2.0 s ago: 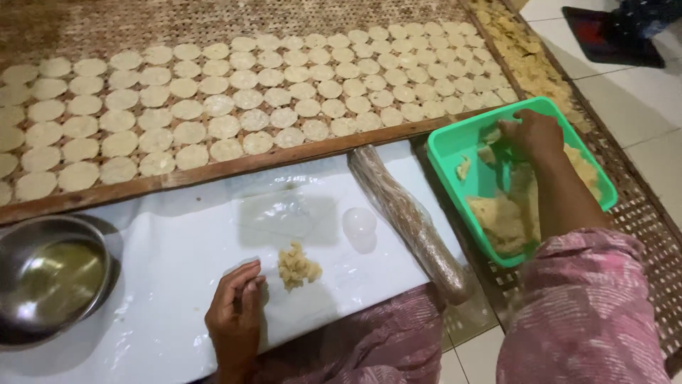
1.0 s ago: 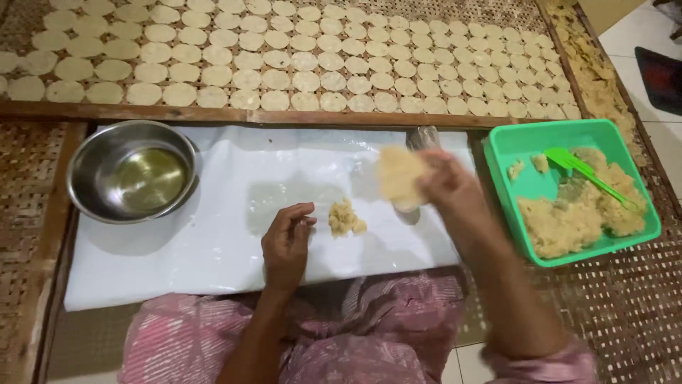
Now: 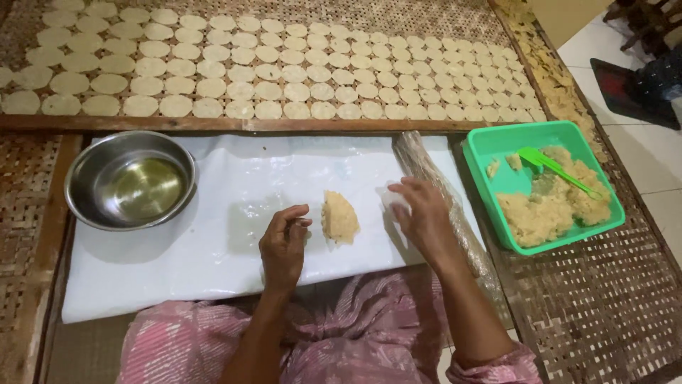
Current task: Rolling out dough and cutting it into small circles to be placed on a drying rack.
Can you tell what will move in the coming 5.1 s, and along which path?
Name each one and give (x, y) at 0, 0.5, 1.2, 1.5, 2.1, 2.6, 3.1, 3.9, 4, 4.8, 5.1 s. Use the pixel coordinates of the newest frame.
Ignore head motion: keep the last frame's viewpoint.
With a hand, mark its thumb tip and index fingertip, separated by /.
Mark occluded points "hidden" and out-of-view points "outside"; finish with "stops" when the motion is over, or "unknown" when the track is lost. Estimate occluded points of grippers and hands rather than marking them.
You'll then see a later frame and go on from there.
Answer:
plastic-wrapped wooden rolling pin: (448, 208) (448, 208) (451, 201) (368, 214) (348, 211) (355, 228) (353, 222) (351, 207) (352, 210) (358, 231) (359, 244)
small translucent round cutter cup: (395, 197) (390, 157) (395, 154) stops
left hand: (299, 223)/(303, 208) (300, 222)/(304, 209) (296, 228)/(302, 214) (323, 189)/(324, 166) (314, 179)/(305, 149) (313, 217)/(305, 191) (311, 193)/(304, 165) (300, 194)/(302, 155) (303, 198)/(303, 160) (316, 225)/(308, 190) (317, 244)/(308, 208)
right hand: (396, 205)/(391, 193) (407, 164)/(397, 154) (439, 228)/(465, 194) (388, 237)/(384, 198) (367, 192)/(359, 169) (380, 210)/(370, 186) (379, 190)/(373, 170) (361, 173)/(353, 148) (362, 177)/(353, 153) (378, 207)/(371, 178) (384, 224)/(379, 194)

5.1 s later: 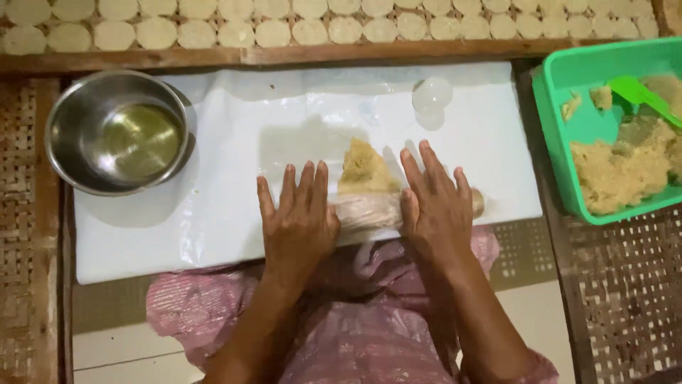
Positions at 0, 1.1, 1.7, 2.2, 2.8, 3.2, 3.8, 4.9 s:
plastic-wrapped wooden rolling pin: (375, 210) (360, 208) (353, 216) (361, 177) (365, 155) (367, 176) (371, 151) (379, 178)
left hand: (326, 206)/(318, 165) (309, 192)/(297, 151) (299, 201)/(276, 169) (306, 154)/(300, 151) (313, 137)/(306, 112) (322, 176)/(308, 153) (321, 140)/(310, 96) (338, 185)/(331, 145)
right hand: (407, 188)/(406, 150) (380, 191)/(380, 153) (464, 223)/(479, 205) (474, 150)/(465, 150) (481, 123)/(473, 103) (470, 147)/(476, 113) (443, 95)/(443, 65) (465, 165)/(474, 125)

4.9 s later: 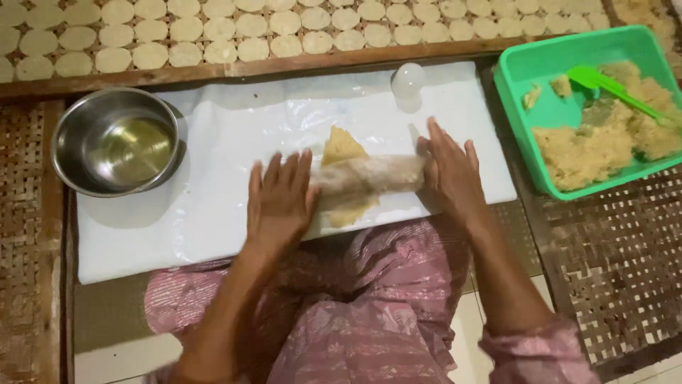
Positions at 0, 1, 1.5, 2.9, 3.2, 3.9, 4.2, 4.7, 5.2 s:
plastic-wrapped wooden rolling pin: (354, 178) (347, 194) (351, 183) (341, 179) (339, 170) (335, 192) (338, 197) (338, 209) (315, 163)
left hand: (316, 188)/(306, 150) (311, 198)/(300, 169) (322, 208)/(315, 166) (316, 175)/(302, 133) (307, 149)/(295, 112) (295, 183)/(284, 156) (294, 193)/(284, 163) (296, 210)/(284, 173) (260, 151)/(246, 131)
right hand: (433, 159)/(435, 121) (403, 172)/(402, 144) (367, 220)/(370, 208) (397, 145)/(388, 127) (388, 136)/(378, 113) (394, 161)/(381, 136) (397, 170)/(387, 143) (401, 188)/(399, 159) (343, 89)/(338, 80)

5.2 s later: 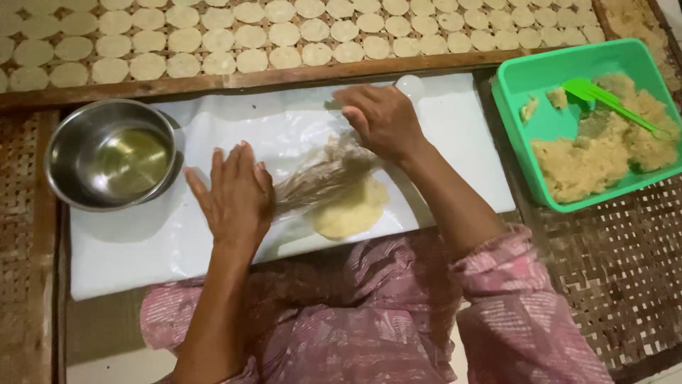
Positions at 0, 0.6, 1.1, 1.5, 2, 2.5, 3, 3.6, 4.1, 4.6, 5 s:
plastic-wrapped wooden rolling pin: (314, 181) (329, 187) (338, 205) (344, 211) (341, 220) (341, 212) (346, 244) (339, 197) (339, 203) (336, 217) (336, 221)
left hand: (258, 170)/(243, 147) (292, 195)/(270, 165) (308, 214)/(287, 183) (315, 222)/(294, 188) (316, 236)/(304, 200) (313, 242)/(311, 192) (291, 256)/(307, 222) (312, 187)/(296, 148) (303, 193)/(292, 164) (302, 216)/(288, 183) (302, 217)/(288, 188)
right hand: (344, 107)/(339, 97) (343, 132)/(331, 102) (379, 157)/(362, 127) (395, 171)/(380, 140) (405, 196)/(403, 166) (388, 229)/(377, 184) (396, 263)/(383, 220) (386, 172)/(373, 148) (385, 182)/(375, 158) (385, 202)/(377, 175) (381, 239)/(371, 193)

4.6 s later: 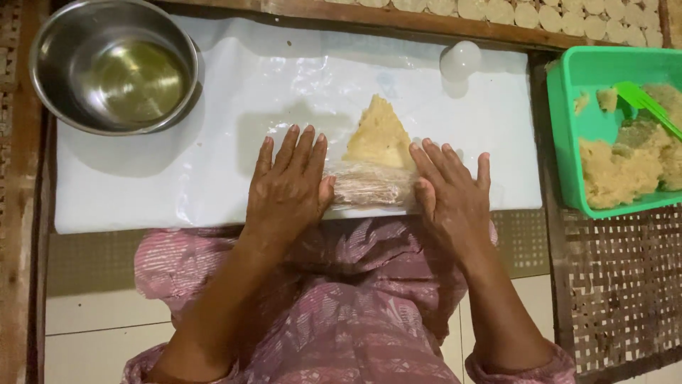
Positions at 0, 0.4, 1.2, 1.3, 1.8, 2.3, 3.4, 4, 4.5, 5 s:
plastic-wrapped wooden rolling pin: (364, 186) (363, 190) (369, 119) (368, 117) (366, 123) (356, 129) (344, 164) (345, 189) (343, 129) (355, 126)
left hand: (328, 178)/(319, 139) (327, 179)/(317, 145) (348, 88)/(350, 64) (348, 87)/(353, 57) (368, 84)/(389, 33) (347, 97)/(343, 63) (326, 159)/(314, 117) (319, 210)/(314, 160) (326, 162)/(308, 99) (337, 140)/(308, 95)
right hand: (422, 178)/(416, 147) (405, 216)/(407, 165) (406, 163)/(416, 112) (407, 157)/(418, 106) (414, 123)/(417, 91) (407, 126)/(413, 94) (397, 165)/(402, 128) (387, 210)/(398, 162) (384, 87)/(378, 75) (393, 68)/(379, 46)

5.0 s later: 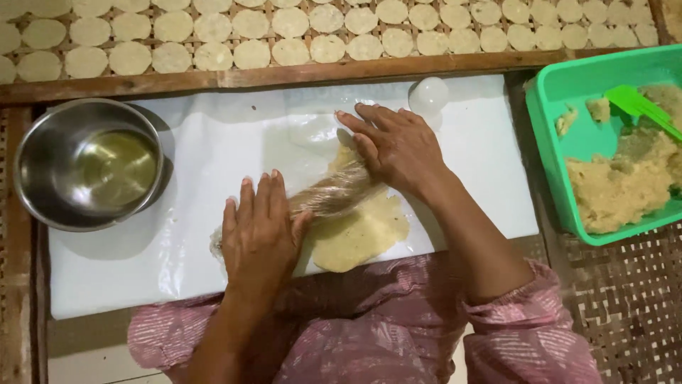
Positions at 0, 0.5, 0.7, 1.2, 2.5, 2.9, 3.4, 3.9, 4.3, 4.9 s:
lump of yellow dough: (359, 219) (359, 219) (359, 219) (359, 219) (359, 219) (359, 219) (358, 210) (348, 185) (365, 183) (365, 183)
plastic-wrapped wooden rolling pin: (325, 197) (332, 214) (336, 218) (346, 225) (345, 241) (344, 245) (305, 197) (310, 194) (311, 208) (340, 237)
left hand: (309, 213)/(275, 175) (324, 238)/(294, 195) (326, 244)/(300, 201) (326, 251)/(309, 210) (325, 253)/(301, 210) (317, 266)/(312, 217) (274, 239)/(236, 182) (277, 241)/(241, 181) (281, 249)/(252, 189) (321, 232)/(305, 181)
right hand: (356, 137)/(342, 114) (389, 162)/(375, 135) (400, 172)/(387, 143) (418, 201)/(422, 163) (396, 223)/(396, 185) (399, 236)/(401, 196) (342, 277)/(340, 262) (345, 230)/(345, 226) (393, 228)/(384, 216) (406, 210)/(392, 183)

